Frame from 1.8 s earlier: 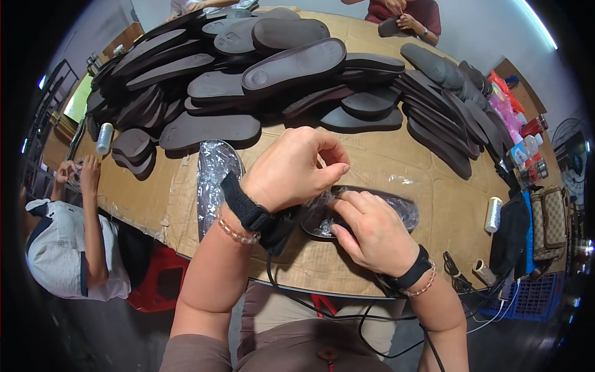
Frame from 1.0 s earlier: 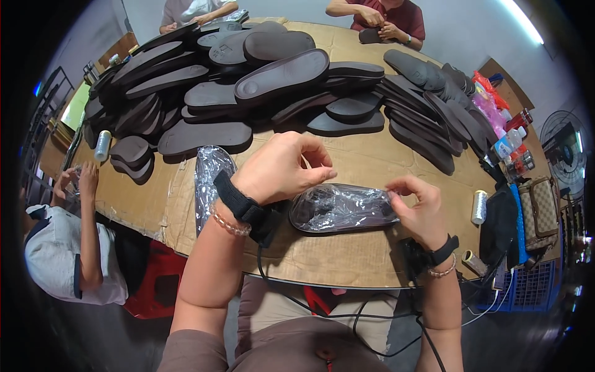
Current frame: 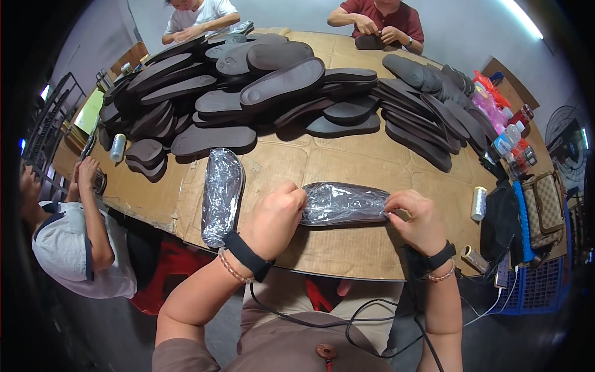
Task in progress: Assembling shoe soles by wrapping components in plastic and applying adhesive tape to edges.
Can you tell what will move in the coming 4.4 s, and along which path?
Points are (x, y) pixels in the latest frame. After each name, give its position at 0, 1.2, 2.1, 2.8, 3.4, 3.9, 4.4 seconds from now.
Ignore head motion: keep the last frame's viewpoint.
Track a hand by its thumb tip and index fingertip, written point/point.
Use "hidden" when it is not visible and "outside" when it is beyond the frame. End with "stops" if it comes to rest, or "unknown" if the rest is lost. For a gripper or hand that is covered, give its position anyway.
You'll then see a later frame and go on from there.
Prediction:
plastic-wrapped brown shoe sole: (344, 205) (363, 201) (367, 199) (369, 201) (376, 206) (376, 215) (387, 220)
left hand: (299, 209)/(299, 207) (330, 170)/(335, 170) (330, 177)/(335, 175) (329, 176)/(333, 175) (340, 180)/(346, 173) (337, 193)/(344, 186) (348, 202)/(357, 192)
right hand: (389, 214)/(391, 209) (335, 209)/(336, 171) (403, 227)/(395, 212) (420, 235)/(414, 221) (481, 322)/(475, 323) (380, 342)/(377, 344) (416, 314)/(411, 316)

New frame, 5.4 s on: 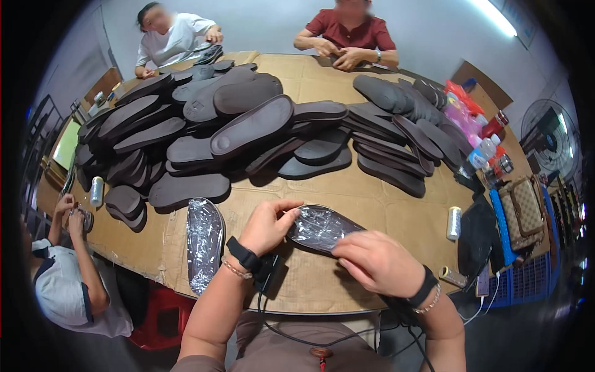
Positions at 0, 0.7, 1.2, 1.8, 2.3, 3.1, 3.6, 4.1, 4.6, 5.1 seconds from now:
plastic-wrapped brown shoe sole: (333, 233) (312, 225) (315, 227) (320, 231) (304, 201) (304, 207) (302, 206) (263, 190) (208, 233) (192, 224)
left hand: (298, 212)/(301, 206) (287, 212)/(288, 206) (277, 198)/(278, 198) (291, 209)/(293, 202) (282, 190)/(285, 186) (266, 175)/(277, 173) (279, 179)/(277, 170) (240, 184)/(213, 157) (226, 256)/(195, 213) (192, 263)/(182, 223)
right hand: (346, 266)/(339, 253) (321, 246)/(314, 237) (348, 224)/(351, 209) (335, 241)/(347, 221) (330, 234)/(326, 222) (334, 241)/(326, 227) (330, 245)/(321, 222) (348, 215)/(327, 213) (330, 225)/(319, 221) (392, 193)/(419, 170)

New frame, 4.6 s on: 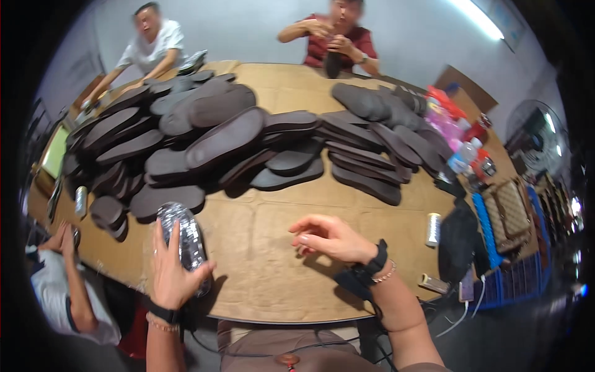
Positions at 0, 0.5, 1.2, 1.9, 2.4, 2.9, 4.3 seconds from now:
plastic-wrapped brown shoe sole: (186, 244) (172, 234) (172, 245) stops
bare brown shoe sole: (365, 187) (359, 184) (349, 193) (282, 219) (268, 218) stops
plastic film roll with yellow tape: (433, 230) (433, 230) (418, 213) (344, 219) (320, 229) (311, 226) (308, 244)
left hand: (204, 266)/(174, 224) (173, 272)/(163, 233) (352, 233)/(365, 200) (297, 232)/(295, 215) (310, 233)/(311, 216) (301, 226)/(295, 208) (301, 249)/(293, 246)
right hand: (302, 236)/(292, 232) (370, 201)/(398, 178) (415, 213)/(418, 197) (331, 219)/(338, 184) (305, 245)/(314, 202) (318, 228)/(315, 208) (308, 250)/(314, 223)

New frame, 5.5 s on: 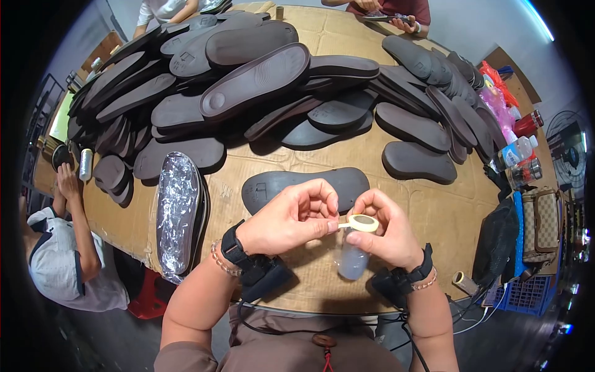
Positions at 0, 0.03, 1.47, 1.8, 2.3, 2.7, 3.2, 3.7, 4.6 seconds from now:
plastic film roll with yellow tape: (356, 247) (360, 248) (363, 240) (369, 236) (368, 231) (370, 229) (376, 225) (374, 224) (384, 241)
left hand: (337, 227)/(331, 213) (337, 225)/(332, 212) (346, 233)/(335, 231) (339, 223)/(331, 226) (338, 215)/(333, 222) (340, 218)/(336, 219) (334, 226)/(337, 210) (302, 191)/(294, 155) (262, 185)/(289, 178)
right hand: (346, 237)/(354, 214) (347, 235)/(353, 214) (351, 214)/(355, 214) (361, 206)/(362, 208) (359, 202)/(360, 205) (360, 200)/(361, 202) (371, 193)/(370, 195) (366, 193)/(366, 195) (375, 214)/(378, 214)

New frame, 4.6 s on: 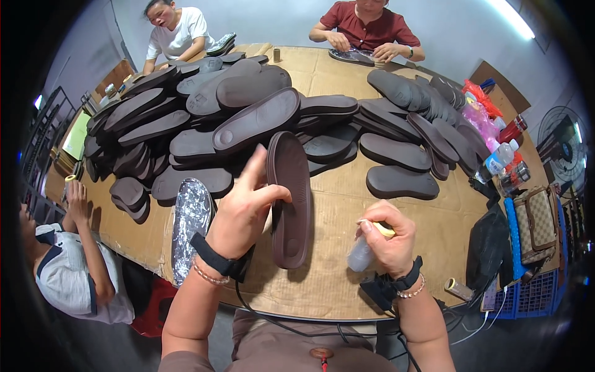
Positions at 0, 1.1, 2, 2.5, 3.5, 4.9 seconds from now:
bare brown shoe sole: (289, 200) (320, 214) (329, 214) (327, 214) (337, 211) (327, 215)
plastic film roll with yellow tape: (367, 247) (347, 252) (351, 246) (351, 250) (358, 244) (359, 243)
left hand: (265, 205)/(285, 197) (310, 220)/(321, 203) (322, 233)/(329, 231) (330, 236)/(330, 225) (286, 259)/(300, 247) (333, 226)/(328, 220)
right hand: (358, 224)/(360, 224) (336, 238)/(337, 233) (339, 244)/(338, 234) (341, 243)/(340, 235) (345, 233)/(346, 227) (343, 236)/(343, 221)

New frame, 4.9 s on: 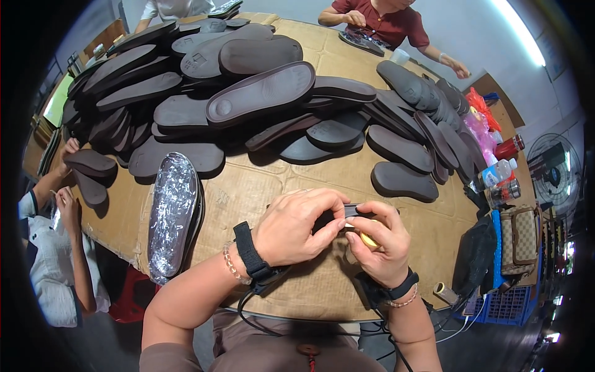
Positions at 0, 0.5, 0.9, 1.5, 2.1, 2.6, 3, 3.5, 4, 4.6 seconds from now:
bare brown shoe sole: (335, 213) (339, 213) (345, 212) (348, 220) (349, 221) (348, 220) (349, 220) (347, 220) stops
plastic film roll with yellow tape: (364, 246) (380, 240) (389, 235) (397, 240) stops
left hand: (339, 224)/(334, 218) (340, 215)/(337, 209) (348, 213)/(345, 206) (340, 226)/(343, 219) (341, 230)/(341, 226) (341, 228)/(339, 224) (340, 228)/(337, 223) (338, 227)/(337, 223) (341, 227)/(339, 223) (339, 224)/(338, 213)
right hand: (347, 235)/(351, 220) (363, 231)/(369, 214) (373, 227)/(381, 215) (378, 236)/(391, 222) (380, 232)/(393, 224) (380, 234)/(384, 226) (378, 240)/(381, 230) stops

